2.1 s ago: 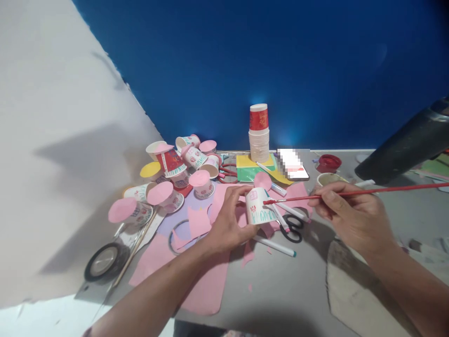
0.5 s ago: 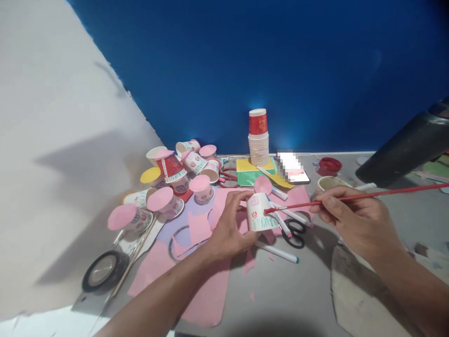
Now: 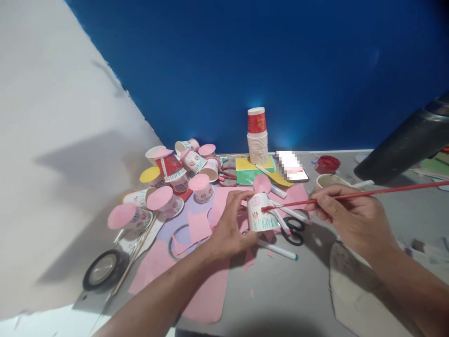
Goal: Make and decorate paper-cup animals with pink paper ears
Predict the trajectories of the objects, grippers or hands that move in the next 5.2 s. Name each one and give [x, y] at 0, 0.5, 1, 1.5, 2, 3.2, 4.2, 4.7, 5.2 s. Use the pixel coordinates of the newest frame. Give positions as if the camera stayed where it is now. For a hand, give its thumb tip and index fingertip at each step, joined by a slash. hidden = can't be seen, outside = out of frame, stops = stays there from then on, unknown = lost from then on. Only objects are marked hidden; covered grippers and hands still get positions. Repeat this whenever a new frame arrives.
long red paintbrush: [355, 196] [361, 194] [361, 193] [362, 192] hidden hidden [367, 193] stops

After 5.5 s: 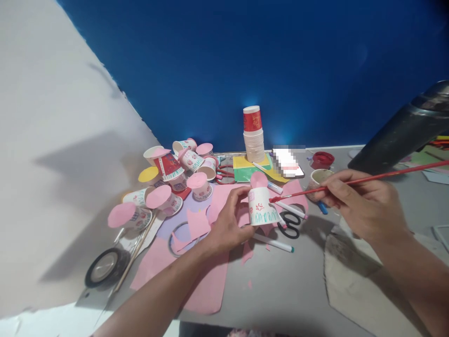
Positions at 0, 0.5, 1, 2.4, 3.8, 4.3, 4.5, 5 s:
long red paintbrush: [359, 181] [362, 182] [363, 181] [366, 181] [374, 177] stops
left hand: [257, 230]/[253, 192] [261, 230]/[255, 193] [259, 230]/[256, 193] [264, 231]/[258, 194] [268, 231]/[257, 194] [268, 230]/[258, 193] [268, 231]/[258, 194] [265, 229]/[258, 193]
right hand: [325, 180]/[323, 187] [327, 181]/[324, 187] [322, 184]/[319, 190] [323, 183]/[321, 190] [338, 173]/[338, 181] [327, 179]/[324, 183] [326, 178]/[323, 186] [324, 183]/[319, 188]

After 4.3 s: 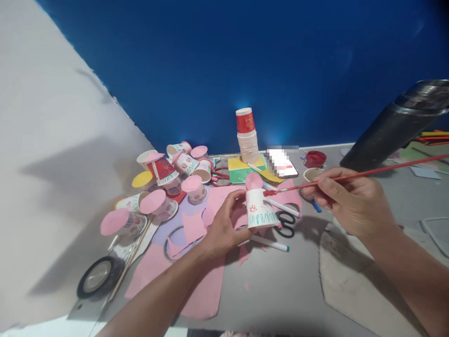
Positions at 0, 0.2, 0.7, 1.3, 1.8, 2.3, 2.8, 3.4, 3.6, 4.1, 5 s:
long red paintbrush: [356, 175] [356, 173] [357, 175] [358, 175] [357, 177] [358, 177] [358, 178] [358, 181] [358, 181] [358, 181] [367, 175]
right hand: [316, 178]/[314, 182] [315, 177]/[314, 185] [314, 182]/[310, 187] [314, 183]/[309, 188] [314, 184]/[310, 190] [312, 185]/[308, 193] [314, 186]/[312, 194] [312, 189]/[311, 198] [313, 191]/[311, 198] [317, 189]/[317, 195] [331, 176]/[323, 177]

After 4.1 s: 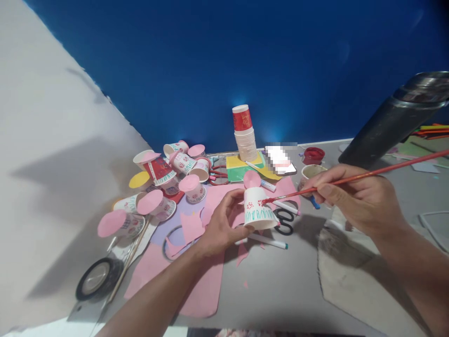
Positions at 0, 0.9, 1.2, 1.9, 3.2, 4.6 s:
long red paintbrush: [355, 177] [364, 171] [315, 235] [339, 231] [337, 200] [341, 203]
right hand: [314, 186]/[314, 192] [328, 173]/[320, 174] [275, 239]/[270, 189] [293, 205]/[279, 191] [302, 204]/[303, 210] [302, 203]/[302, 212]

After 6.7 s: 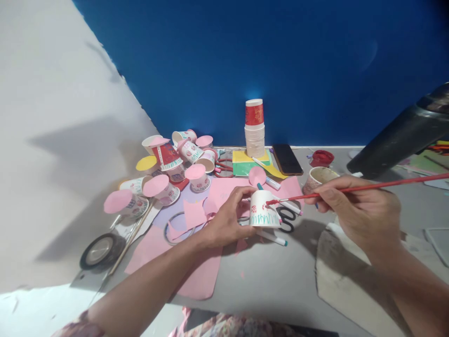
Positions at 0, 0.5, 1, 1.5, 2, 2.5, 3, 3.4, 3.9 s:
long red paintbrush: [358, 189] [358, 189] [353, 189] [351, 190] [354, 190] [357, 188] [360, 188] [362, 188] [366, 183]
right hand: [317, 187]/[315, 197] [317, 189]/[316, 198] [319, 188]/[318, 197] [314, 191]/[312, 200] [313, 190]/[311, 200] [318, 188]/[316, 198] [321, 187]/[320, 196] [319, 187]/[318, 198] [327, 181]/[324, 193]

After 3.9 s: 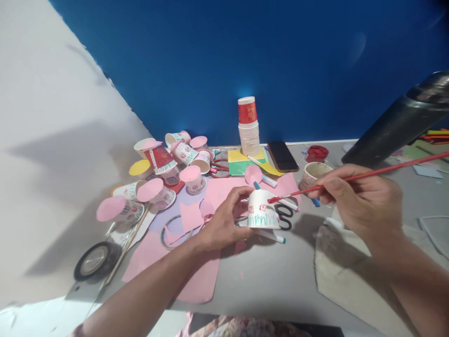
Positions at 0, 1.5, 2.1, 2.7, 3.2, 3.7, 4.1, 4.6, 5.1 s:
long red paintbrush: [358, 177] [360, 179] [362, 180] [364, 180] [366, 178] [366, 180] [368, 177] stops

